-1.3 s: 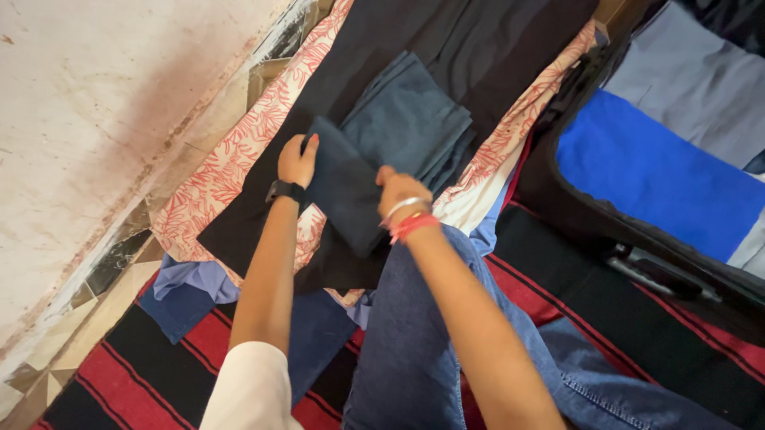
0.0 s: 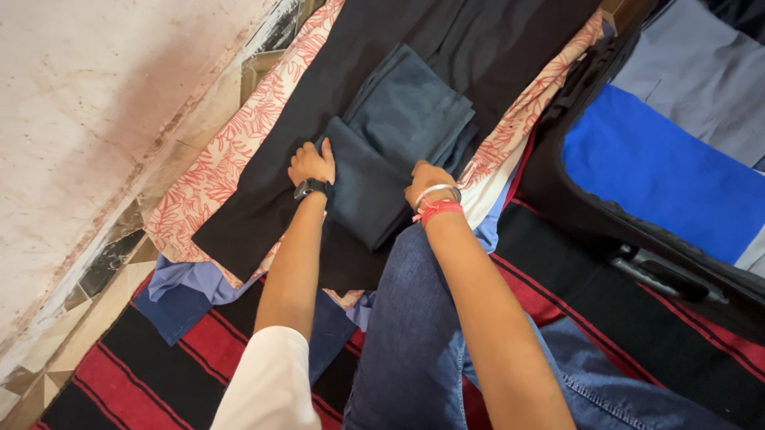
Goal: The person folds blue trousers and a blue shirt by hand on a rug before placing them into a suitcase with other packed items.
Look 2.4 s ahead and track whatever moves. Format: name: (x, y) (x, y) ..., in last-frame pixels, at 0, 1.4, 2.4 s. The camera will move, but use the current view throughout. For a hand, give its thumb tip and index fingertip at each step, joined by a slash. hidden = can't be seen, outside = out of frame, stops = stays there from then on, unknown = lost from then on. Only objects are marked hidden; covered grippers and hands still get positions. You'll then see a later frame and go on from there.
left hand: (328, 140)/(314, 151) (324, 220)/(304, 209) (345, 217)/(338, 198)

